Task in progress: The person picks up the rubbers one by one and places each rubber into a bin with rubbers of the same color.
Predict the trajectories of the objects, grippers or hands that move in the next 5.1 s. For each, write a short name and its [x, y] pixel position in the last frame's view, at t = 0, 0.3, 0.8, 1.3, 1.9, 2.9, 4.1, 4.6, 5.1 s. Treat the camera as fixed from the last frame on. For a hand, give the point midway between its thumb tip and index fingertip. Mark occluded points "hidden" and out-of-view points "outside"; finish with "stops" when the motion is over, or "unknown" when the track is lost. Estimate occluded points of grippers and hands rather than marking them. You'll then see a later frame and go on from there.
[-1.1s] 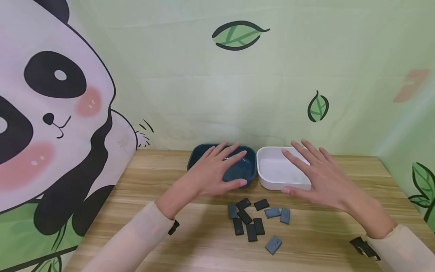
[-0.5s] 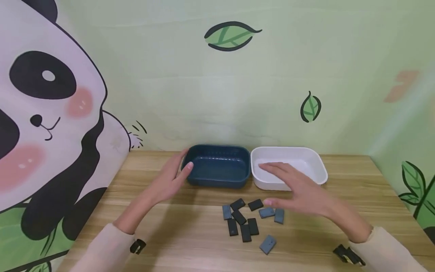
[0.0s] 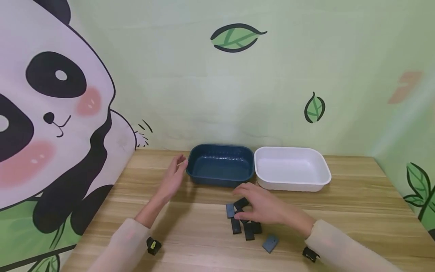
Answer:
blue-grey rubber: [230, 211] [230, 211] [231, 212] [231, 212] [231, 212] [227, 210] [212, 160] [213, 163] [213, 163]
right hand: [230, 199] [228, 202] [227, 205] [227, 205] [227, 206] [224, 203] [211, 157] stops

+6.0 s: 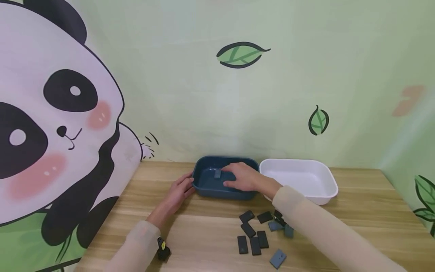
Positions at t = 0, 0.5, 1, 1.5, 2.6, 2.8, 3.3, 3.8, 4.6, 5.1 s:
blue-grey rubber: [275, 225] [275, 225] [275, 225] [275, 225] [272, 227] [272, 228] [274, 227] [262, 210] [234, 169] [230, 172]
right hand: [220, 173] [240, 190] [267, 214] [273, 220] [264, 222] [264, 221] [266, 222] [255, 204] [230, 167] [227, 168]

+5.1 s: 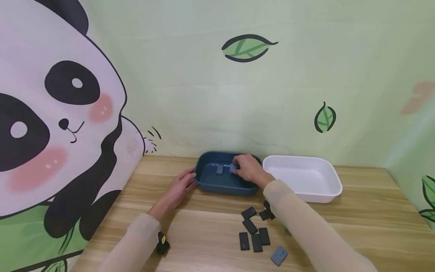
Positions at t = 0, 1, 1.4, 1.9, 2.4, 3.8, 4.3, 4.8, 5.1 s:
right hand: [230, 165] [231, 168] [231, 168] [230, 166] [258, 174] [282, 217] [282, 219] [281, 219] [278, 217]

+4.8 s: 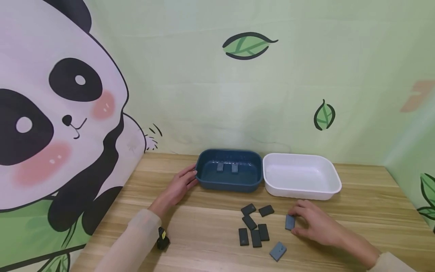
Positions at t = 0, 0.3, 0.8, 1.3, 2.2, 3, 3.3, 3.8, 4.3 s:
blue-grey rubber: [290, 222] [288, 220] [260, 211] [239, 181] [224, 173] [219, 177] stops
right hand: [281, 215] [278, 213] [254, 205] [235, 178] [220, 171] [216, 173] [216, 174] [219, 169] [237, 177]

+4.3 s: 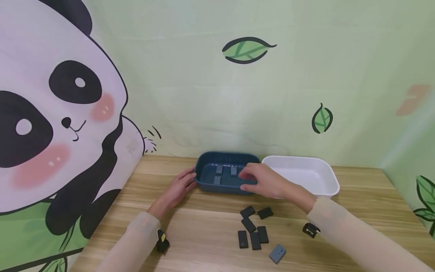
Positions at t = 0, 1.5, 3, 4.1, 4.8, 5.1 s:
blue-grey rubber: [277, 254] [277, 253] [263, 207] [233, 175] [233, 180] [233, 180]
right hand: [236, 180] [267, 246] [256, 202] [229, 173] [229, 177] [229, 177]

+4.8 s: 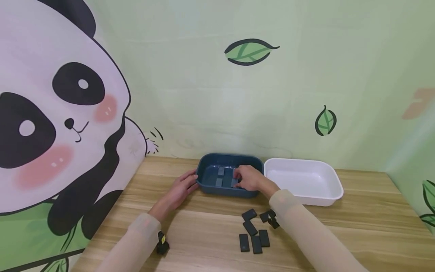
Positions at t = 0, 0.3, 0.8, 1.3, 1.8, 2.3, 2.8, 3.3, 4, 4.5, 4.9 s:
left hand: [197, 170] [197, 170] [197, 170] [197, 170] [197, 170] [197, 170] [197, 170] [197, 169] [221, 165] [246, 203] [246, 206]
right hand: [231, 179] [231, 179] [231, 180] [231, 180] [231, 179] [231, 176] [245, 174] [278, 181] [320, 175] [330, 170] [327, 172]

